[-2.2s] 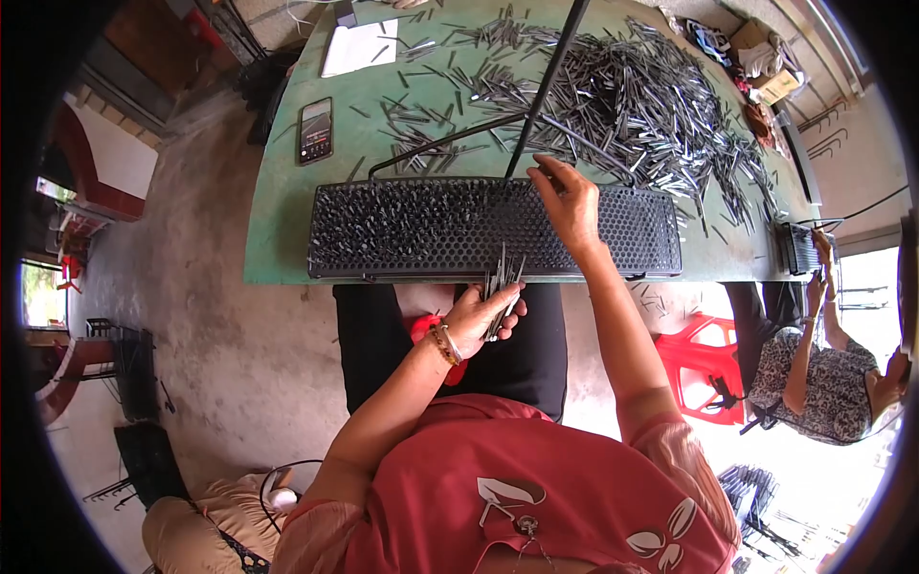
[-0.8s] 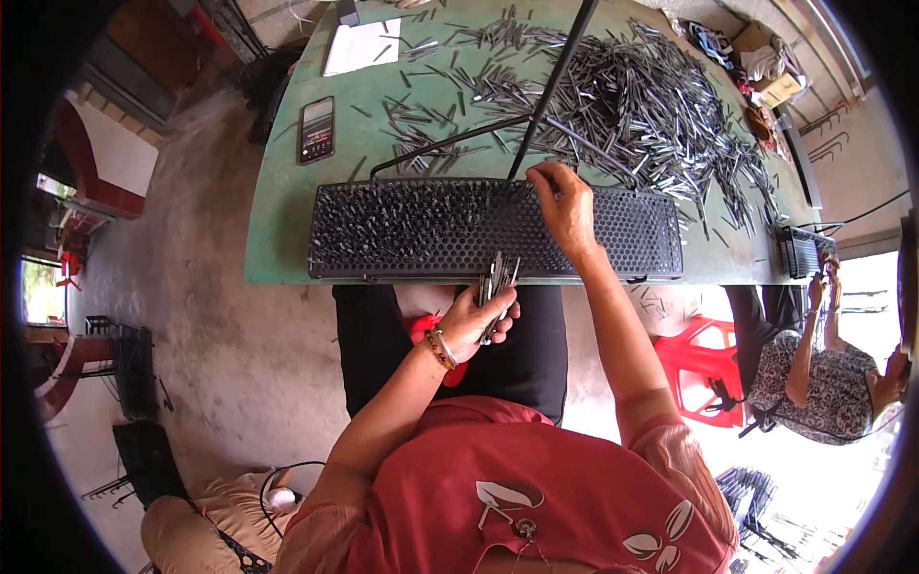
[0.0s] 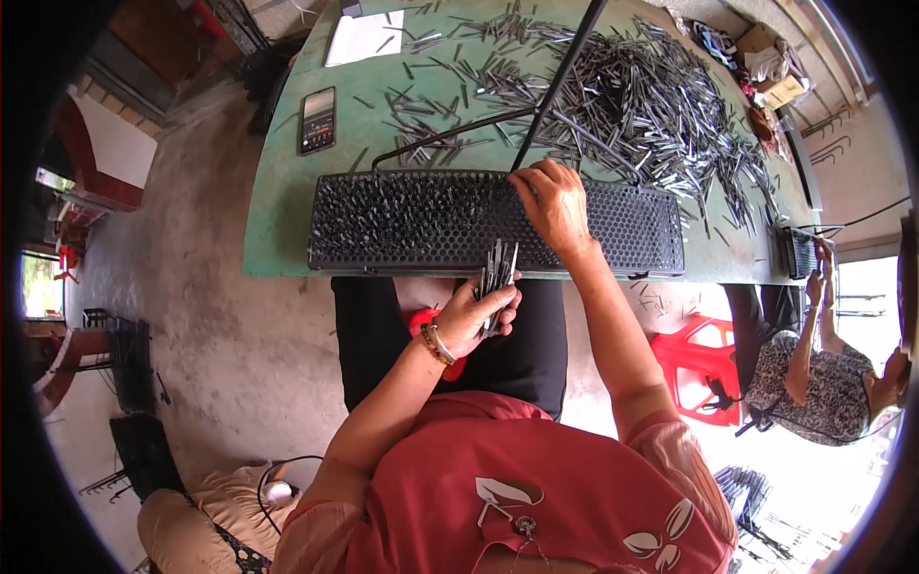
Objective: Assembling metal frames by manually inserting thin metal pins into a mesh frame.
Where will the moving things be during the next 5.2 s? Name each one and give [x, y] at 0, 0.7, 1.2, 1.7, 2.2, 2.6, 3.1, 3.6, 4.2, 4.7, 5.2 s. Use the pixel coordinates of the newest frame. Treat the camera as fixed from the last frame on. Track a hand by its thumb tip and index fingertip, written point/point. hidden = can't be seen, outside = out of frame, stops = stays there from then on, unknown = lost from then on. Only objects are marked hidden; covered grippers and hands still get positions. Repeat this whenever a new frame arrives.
bundle of thin metal pins: [497, 280] [496, 273] [468, 235] [476, 242] [495, 276] [496, 278] [497, 280] stops
left hand: [510, 292]/[520, 280] [510, 280]/[519, 265] [474, 219]/[480, 202] [498, 242]/[499, 229] [510, 282]/[519, 279] [501, 274]/[511, 284] [500, 279]/[512, 283] [496, 271]/[512, 274] [492, 276]/[502, 289] [494, 275]/[506, 281] [496, 275]/[509, 283]
right hand: [518, 181]/[523, 178] [514, 185]/[517, 179] [510, 280]/[501, 262] [538, 270]/[534, 259] [543, 205]/[541, 199] [530, 177]/[533, 165] [520, 184]/[523, 175] [506, 243]/[507, 241] [508, 181]/[511, 166] [506, 203]/[510, 198] [528, 188]/[530, 189]

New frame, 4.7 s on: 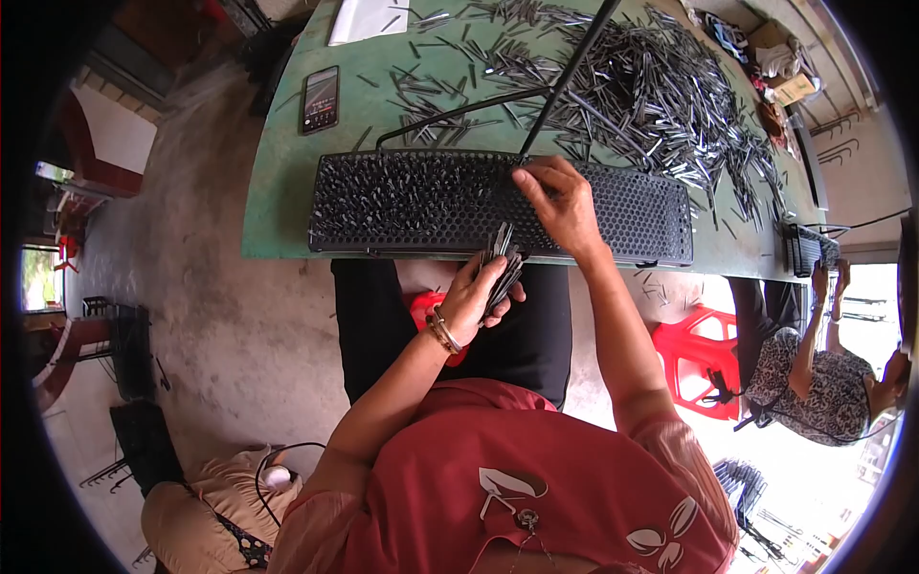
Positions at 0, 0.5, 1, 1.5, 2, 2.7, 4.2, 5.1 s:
left hand: [503, 258]/[515, 265] [506, 259]/[519, 268] [504, 260]/[522, 267] [511, 266]/[525, 275] [521, 277]/[525, 266] [512, 269]/[521, 272] stops
right hand: [519, 185]/[522, 180] [542, 170]/[543, 172] [537, 162]/[539, 155] [527, 178]/[526, 166] [515, 218]/[516, 218] [530, 164]/[531, 156] [526, 187]/[528, 177] [508, 180]/[509, 167]

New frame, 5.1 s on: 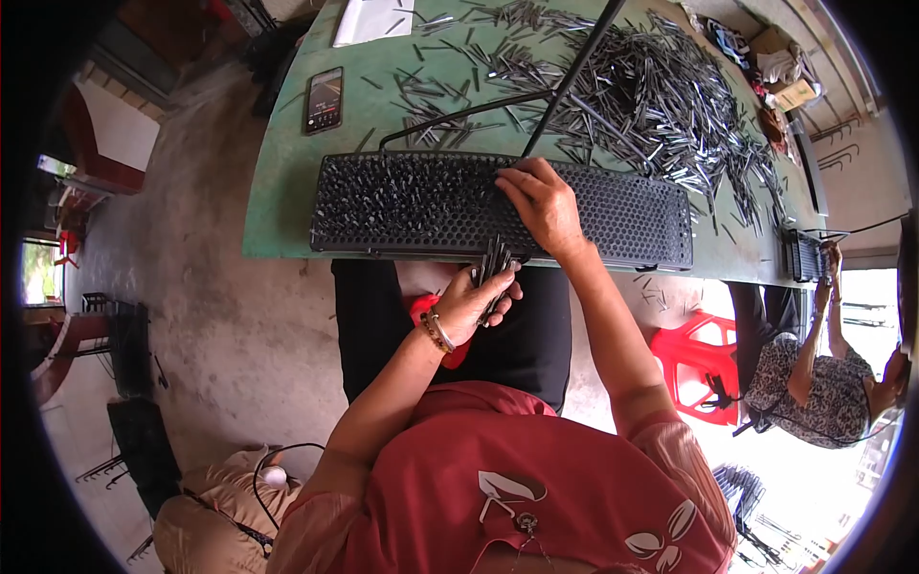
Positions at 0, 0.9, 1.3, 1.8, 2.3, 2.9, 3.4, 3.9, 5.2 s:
right hand: [508, 183]/[509, 170] [508, 225]/[514, 227] [550, 171]/[551, 167] [527, 180]/[527, 171] [506, 231]/[510, 236] [523, 176]/[527, 170] [506, 194]/[506, 185] [519, 184]/[516, 174] [518, 238]/[509, 226]

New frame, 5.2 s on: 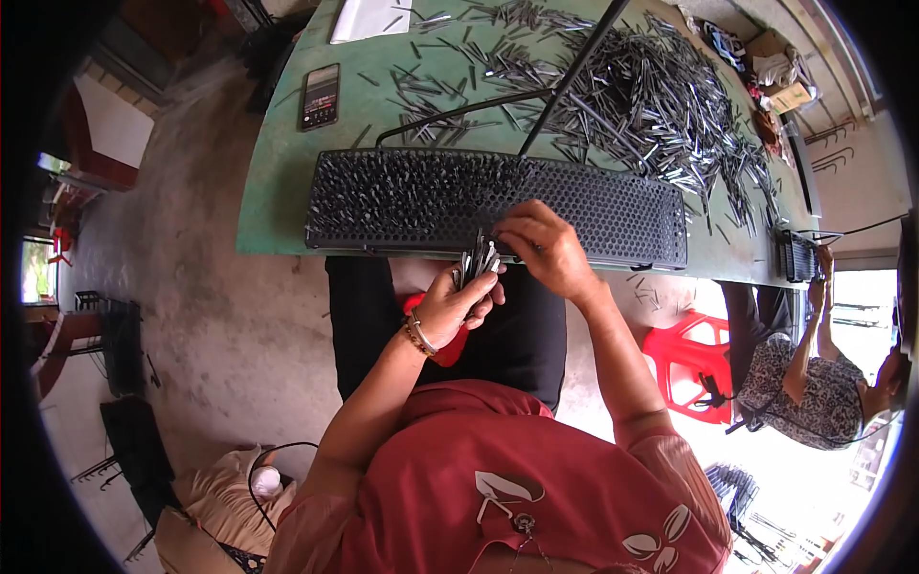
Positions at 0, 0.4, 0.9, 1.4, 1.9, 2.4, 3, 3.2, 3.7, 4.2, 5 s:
left hand: [491, 275]/[503, 273] [503, 264]/[513, 270] [502, 270]/[508, 268] [494, 260]/[507, 262] [487, 259]/[500, 266] [485, 252]/[500, 260] [490, 259]/[501, 267] stops
right hand: [514, 236]/[506, 224] [526, 179]/[530, 153] [520, 194]/[523, 179] [522, 195]/[522, 191] [499, 192]/[498, 174] [501, 232]/[504, 229] [526, 172]/[531, 166] [527, 178]/[532, 171] [533, 176]/[536, 168] [534, 178]/[537, 169] [510, 194]/[511, 182]

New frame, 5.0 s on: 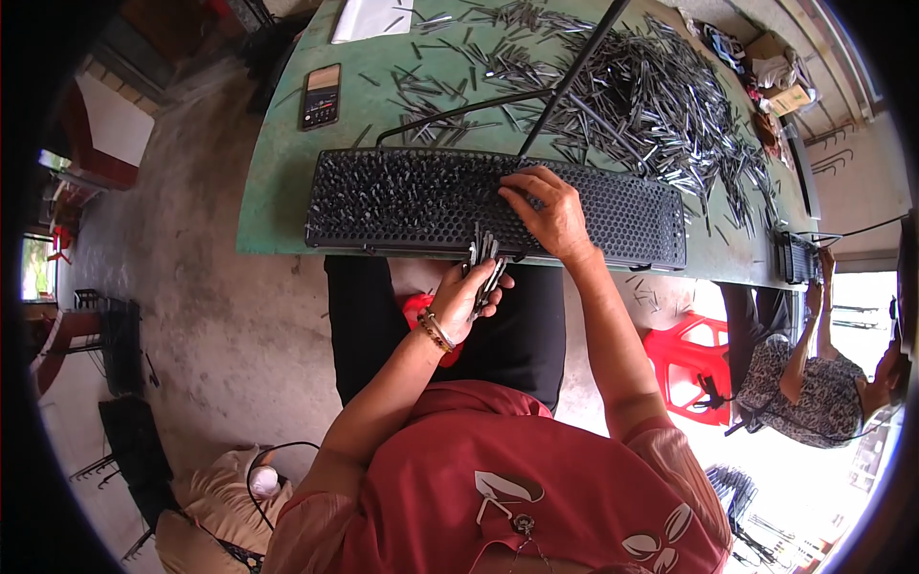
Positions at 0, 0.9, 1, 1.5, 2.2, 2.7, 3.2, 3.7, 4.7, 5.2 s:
right hand: [510, 194]/[511, 183] [516, 185]/[520, 181] [517, 186]/[521, 181] [507, 196]/[513, 187] [509, 216]/[505, 220] [519, 177]/[512, 167] [501, 195]/[493, 177] [497, 214]/[496, 201] [507, 195]/[503, 177] [508, 200]/[508, 198]

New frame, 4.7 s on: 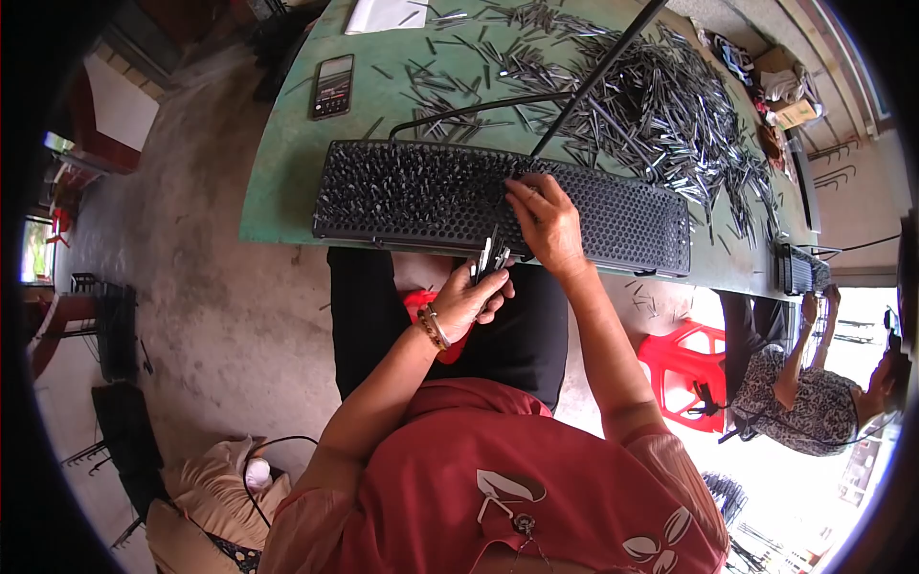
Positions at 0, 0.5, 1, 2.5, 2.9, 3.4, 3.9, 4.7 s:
bundle of thin metal pins: [488, 261] [491, 263] [483, 261] [477, 264] [471, 260] [470, 267] stops
few thin metal pins: hidden hidden hidden [491, 239] [490, 230] hidden hidden [492, 201]
left hand: [505, 275]/[511, 266] [505, 275]/[515, 265] [502, 271]/[509, 271] [487, 263]/[498, 262] [480, 262]/[493, 261] [476, 267]/[491, 267] [476, 265]/[493, 266] [482, 263]/[498, 264]
right hand: [519, 195]/[517, 176] [521, 199]/[519, 198] [517, 189]/[516, 179] [497, 223]/[496, 223] [499, 209]/[495, 207] [481, 187]/[477, 177] [475, 211]/[469, 199] [504, 190]/[503, 181]

